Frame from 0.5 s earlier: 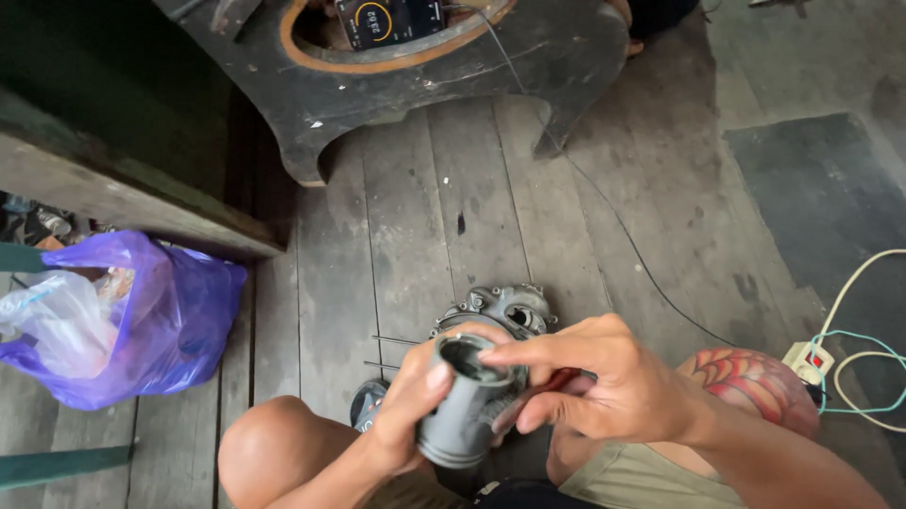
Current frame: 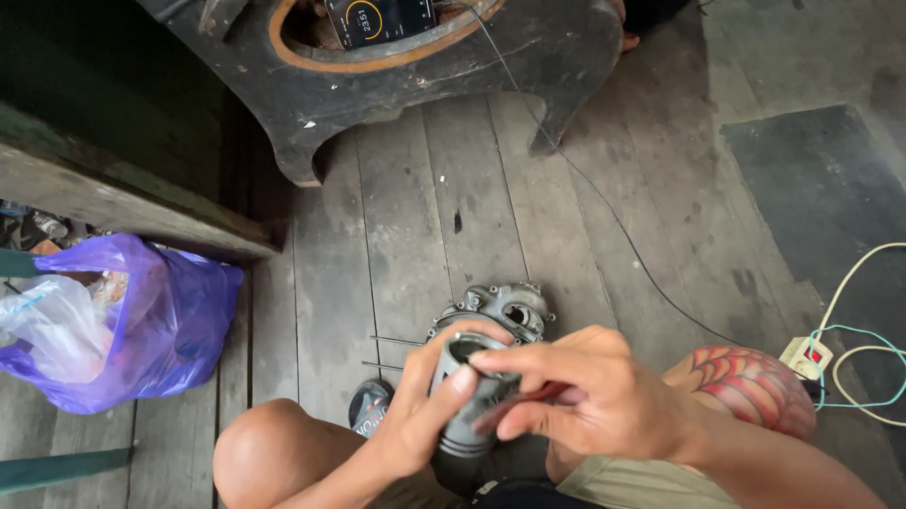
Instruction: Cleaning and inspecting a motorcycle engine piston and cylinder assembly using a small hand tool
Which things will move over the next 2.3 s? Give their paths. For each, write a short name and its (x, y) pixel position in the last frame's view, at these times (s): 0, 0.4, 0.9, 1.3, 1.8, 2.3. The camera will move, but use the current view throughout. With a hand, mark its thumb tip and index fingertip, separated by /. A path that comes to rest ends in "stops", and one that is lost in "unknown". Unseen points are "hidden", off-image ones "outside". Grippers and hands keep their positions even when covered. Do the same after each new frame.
gray metal piston: (470, 393) (467, 397) (435, 413) (443, 388) (458, 393) (459, 394)
small red-handled tool: (527, 400) (544, 386) (546, 351) (521, 376) (545, 362) (544, 369)
left hand: (469, 371)/(505, 348) (469, 377)/(498, 344) (401, 374)/(494, 360) (432, 369)/(480, 331) (435, 365)/(493, 341) (438, 369)/(494, 344)
right hand: (503, 427)/(483, 356) (510, 418)/(489, 346) (514, 384)/(502, 312) (499, 408)/(481, 343) (513, 395)/(498, 328) (507, 407)/(488, 348)

